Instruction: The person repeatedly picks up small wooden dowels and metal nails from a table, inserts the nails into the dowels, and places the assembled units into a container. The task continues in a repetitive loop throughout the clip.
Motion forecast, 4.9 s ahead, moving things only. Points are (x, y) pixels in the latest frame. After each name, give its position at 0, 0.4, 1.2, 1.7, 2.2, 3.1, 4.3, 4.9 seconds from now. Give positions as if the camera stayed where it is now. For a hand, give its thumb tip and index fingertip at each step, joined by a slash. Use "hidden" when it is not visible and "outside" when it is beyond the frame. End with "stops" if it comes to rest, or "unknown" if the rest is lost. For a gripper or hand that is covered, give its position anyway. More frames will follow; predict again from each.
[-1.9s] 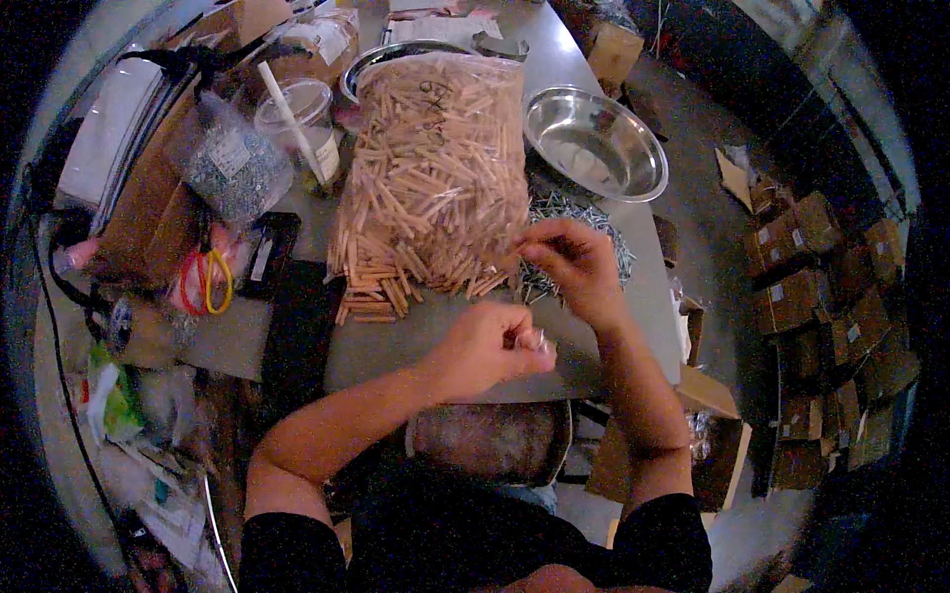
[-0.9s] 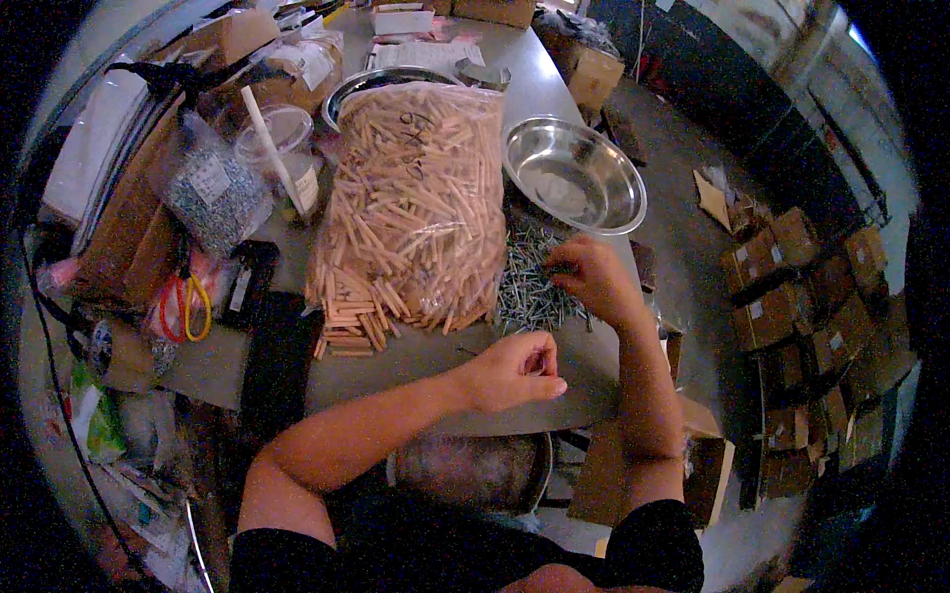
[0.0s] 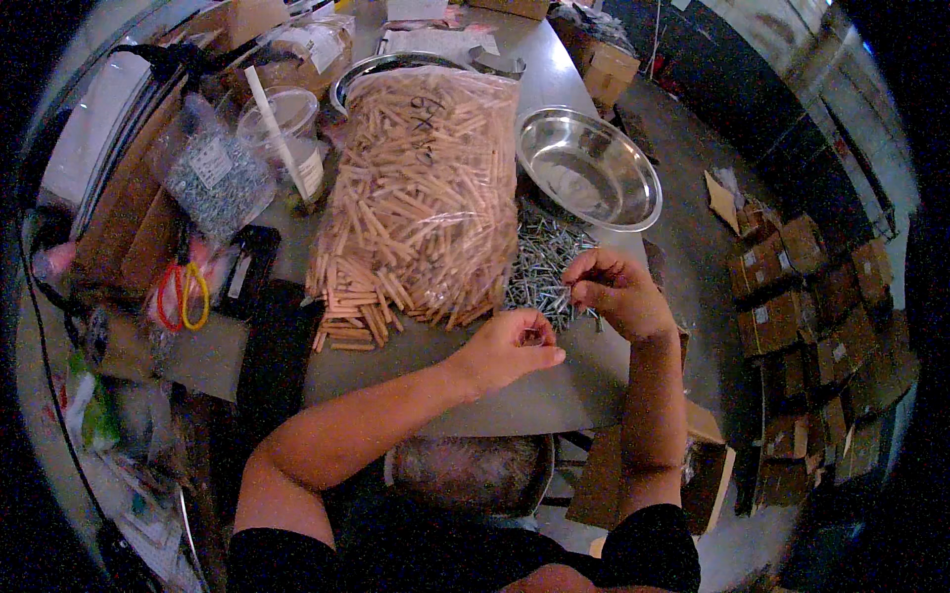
small clear plastic bag: (536, 338) (539, 339) (546, 328) (535, 347) (539, 371) (626, 464) hidden hidden
small clear plastic bag: hidden hidden hidden hidden hidden hidden (494, 469) (438, 453)
bunch of metal screws: (573, 288) (555, 309) hidden hidden hidden hidden hidden hidden
left hand: (561, 355)/(550, 349) (562, 358)/(551, 350) (550, 312)/(548, 306) (539, 313)/(535, 320) (548, 338)/(544, 345) (502, 483)/(500, 474) (485, 465)/(491, 453) (440, 473)/(444, 469)
right hand: (577, 289)/(570, 280) (574, 297)/(570, 291) (563, 329)/(562, 317) (547, 323)/(546, 325) (554, 347)/(556, 350) (641, 466)/(647, 471) (502, 472)/(506, 452) (461, 337)/(446, 321)

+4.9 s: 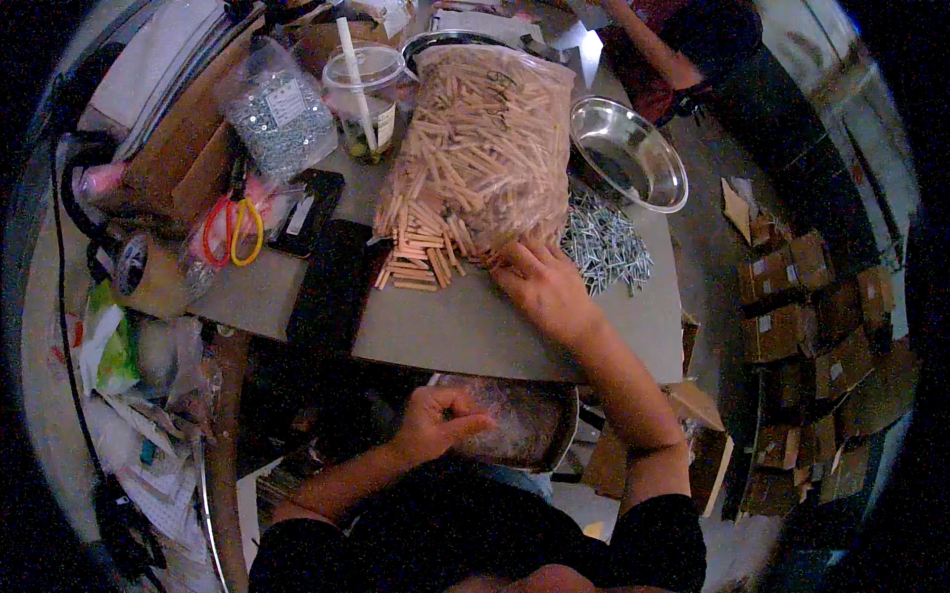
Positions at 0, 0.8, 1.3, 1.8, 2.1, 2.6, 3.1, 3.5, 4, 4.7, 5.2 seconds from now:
small clear plastic bag: (481, 400) (500, 405) (521, 424) (542, 431) (533, 427) (528, 430) (528, 421) (523, 426) (521, 428) (532, 419) (560, 413)
bunch of metal screws: hidden hidden (595, 291) (604, 322) (612, 322) (617, 328) (618, 338) (615, 339) (618, 342) (617, 346) (592, 372)
wooden dowel: (491, 262) (505, 393) hidden hidden hidden hidden hidden hidden hidden hidden hidden
left hand: (483, 421)/(485, 417) (526, 423)/(517, 400) (528, 441)/(507, 428) (555, 447)/(535, 433) (544, 442)/(527, 433) (540, 444)/(524, 435) (541, 435)/(527, 427) (534, 441)/(521, 432) (531, 444)/(516, 435) (548, 434)/(533, 425) (577, 428)/(574, 420)
right hand: (512, 289)/(498, 274) (516, 401)/(514, 386) (597, 309)/(597, 295) (608, 329)/(621, 322) (611, 337)/(626, 330) (620, 339)/(629, 332) (613, 350)/(625, 322) (612, 358)/(623, 343) (617, 357)/(623, 350) (608, 358)/(622, 340) (599, 378)/(591, 360)

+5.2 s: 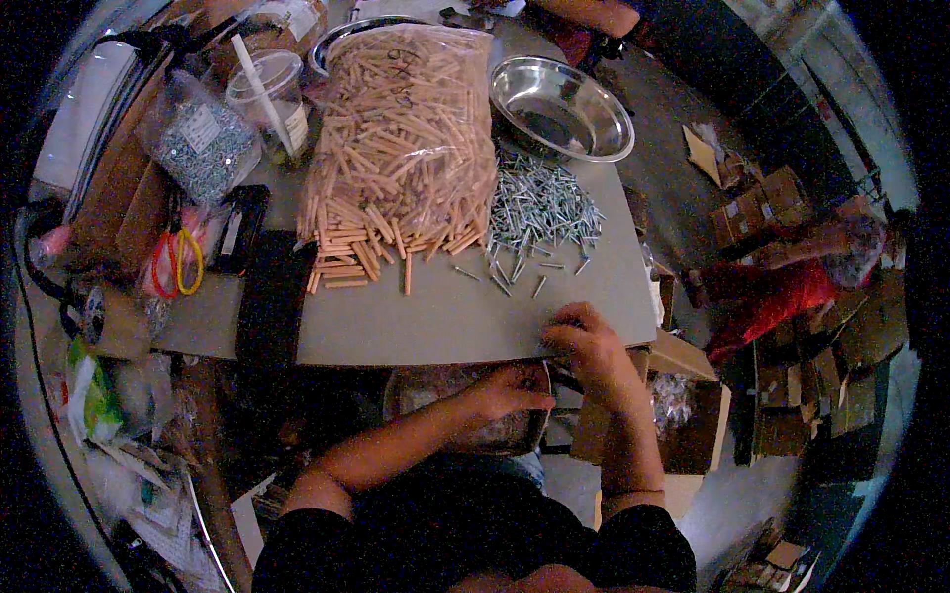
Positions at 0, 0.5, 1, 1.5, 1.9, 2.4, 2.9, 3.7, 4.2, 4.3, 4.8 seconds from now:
small clear plastic bag: (530, 388) (527, 396) (512, 405) (510, 419) (662, 408) hidden hidden hidden hidden hidden hidden
small clear plastic bag: hidden hidden hidden hidden hidden hidden (474, 395) (451, 395) (431, 389) (445, 389) (491, 402)
bunch of metal screws: (552, 344) (538, 386) hidden hidden hidden hidden hidden hidden hidden hidden hidden
wooden dowel: (408, 274) (408, 274) (408, 274) (408, 274) (408, 274) (408, 274) (408, 274) (408, 274) (414, 312) (439, 335) (488, 385)
left hand: (550, 403)/(547, 394) (538, 418)/(539, 395) (531, 428)/(537, 384) (504, 404)/(500, 399) (493, 403)/(493, 391) (484, 403)/(487, 396) (470, 394)/(464, 391) (441, 388)/(443, 386) (428, 395)/(425, 397) (444, 398)/(435, 399) (518, 420)/(509, 401)
right hand: (561, 349)/(550, 330) (552, 405)/(545, 389) (529, 412)/(524, 403) (520, 412)/(526, 404) (662, 396)/(671, 400) (560, 393)/(571, 374) (501, 402)/(507, 374) (491, 358)/(474, 334) (426, 322)/(419, 313) (451, 341)/(440, 325) (504, 403)/(496, 389)

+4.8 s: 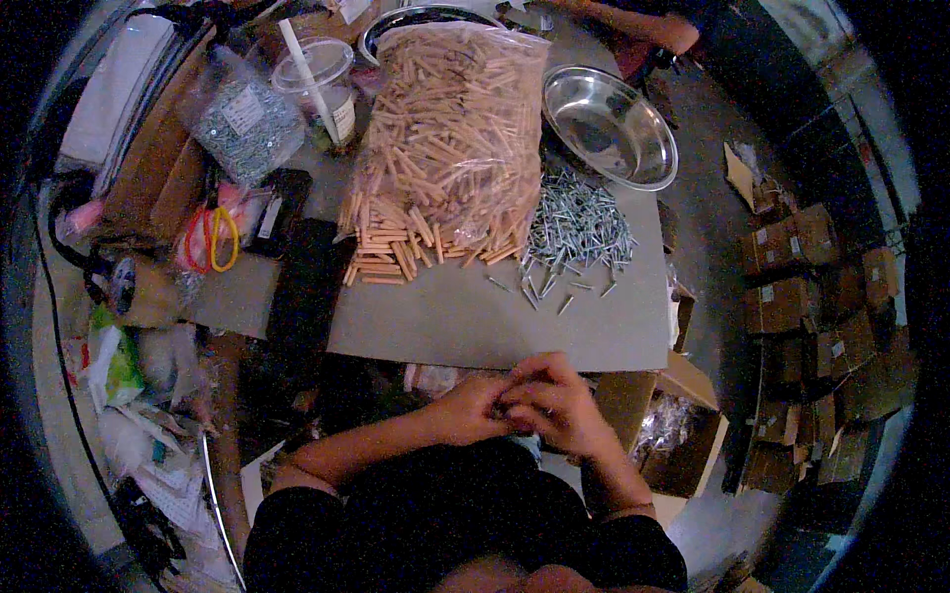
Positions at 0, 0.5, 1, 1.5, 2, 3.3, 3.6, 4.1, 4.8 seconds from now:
small clear plastic bag: (505, 406) (508, 416) (510, 418) (509, 418) (506, 418) (507, 405) (508, 407) (514, 425) (668, 423)
bunch of metal screws: (572, 295) (559, 289) (555, 291) (556, 300) (540, 292) (498, 387) hidden hidden hidden
left hand: (527, 427)/(521, 408) (513, 435)/(504, 424) (513, 436)/(503, 425) (515, 436)/(505, 426) (519, 438)/(509, 427) (521, 419)/(529, 401) (518, 429)/(526, 403) (509, 418)/(506, 407) (498, 382)/(501, 364)
right hand: (517, 411)/(512, 398) (562, 307)/(559, 295) (564, 307)/(556, 278) (563, 312)/(562, 298) (554, 308)/(547, 291) (520, 386)/(506, 374) (521, 418)/(507, 403) (522, 425)/(527, 410) (670, 428)/(679, 425)

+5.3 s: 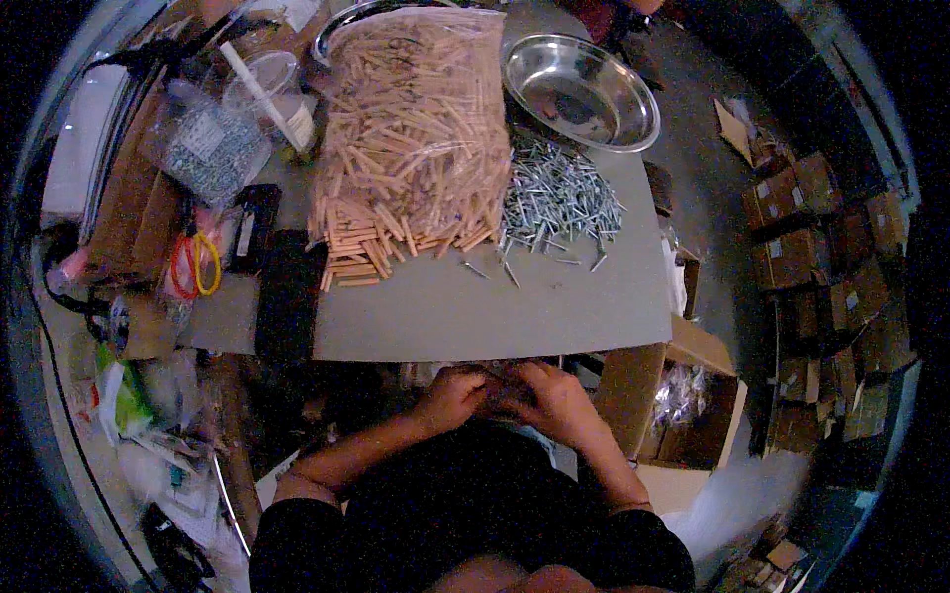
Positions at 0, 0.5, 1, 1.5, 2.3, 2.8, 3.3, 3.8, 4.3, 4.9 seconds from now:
small clear plastic bag: (497, 391) (483, 391) (474, 389) (491, 403) (482, 400) (478, 408) (486, 412) (501, 407) (496, 404) (506, 388)
bunch of metal screws: hidden hidden hidden hidden hidden hidden (581, 264) (628, 266) (570, 265) (554, 275)
wooden dowel: hidden (440, 248) (466, 375) (485, 396) hidden hidden hidden hidden hidden hidden
left hand: (493, 394)/(495, 384) (481, 410)/(480, 404) (491, 408)/(486, 382) (509, 428)/(512, 389) (481, 405)/(509, 383) (498, 440)/(519, 384) (501, 439)/(495, 415) (515, 434)/(505, 415) (511, 430)/(493, 413) (521, 411)/(514, 390)
right hand: (510, 404)/(514, 376) (464, 268)/(448, 251) (478, 373)/(472, 356) (502, 395)/(501, 386) (487, 419)/(483, 402) (494, 421)/(488, 404) (560, 320)/(557, 303) (639, 288)/(637, 273) (578, 277)/(576, 265) (571, 283)/(556, 272)

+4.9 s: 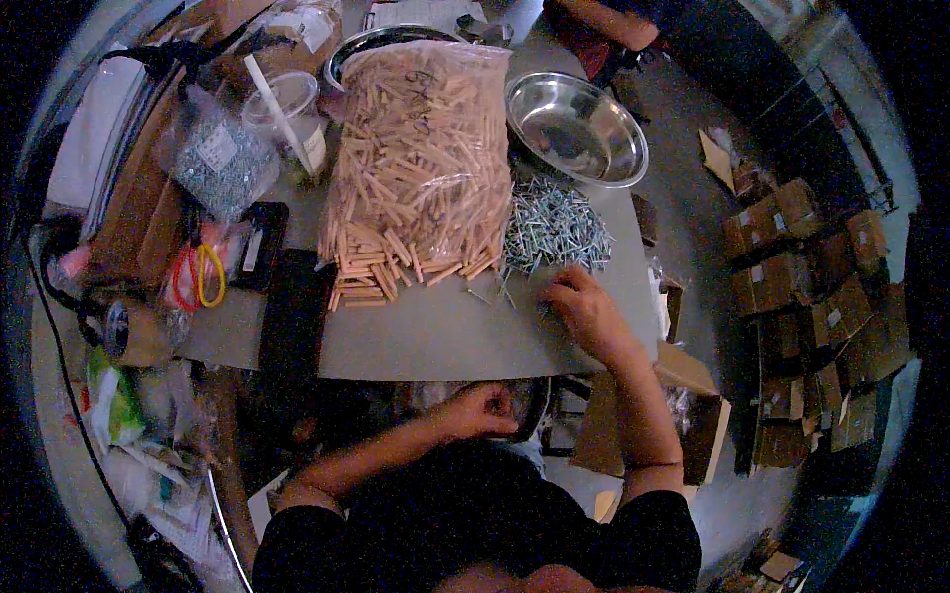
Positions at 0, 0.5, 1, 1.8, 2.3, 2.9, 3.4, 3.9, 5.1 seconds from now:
small clear plastic bag: (500, 408) (496, 409) (508, 416) (658, 415) hidden hidden hidden hidden hidden
small clear plastic bag: hidden hidden hidden hidden hidden (511, 397) (500, 422) (472, 405) (468, 414)
bunch of metal screws: (548, 301) (494, 403) hidden hidden hidden hidden hidden hidden hidden
metal basin of small plastic bags: (472, 408) (472, 408) (472, 408) (472, 408) (474, 408) (492, 407) stops
left hand: (515, 429)/(507, 411) (520, 433)/(529, 402) (502, 412)/(500, 398) (513, 387)/(517, 367) (509, 377)/(514, 366) (511, 398)/(510, 386) (497, 420)/(501, 411) (469, 417)/(470, 409) (492, 433)/(481, 416)
right hand: (563, 308)/(549, 298) (515, 425)/(503, 408) (519, 412)/(523, 401) (662, 400)/(672, 398) (551, 402)/(567, 381) (563, 409)/(578, 384) (507, 437)/(508, 425) (438, 305)/(417, 278) (526, 294)/(521, 278)

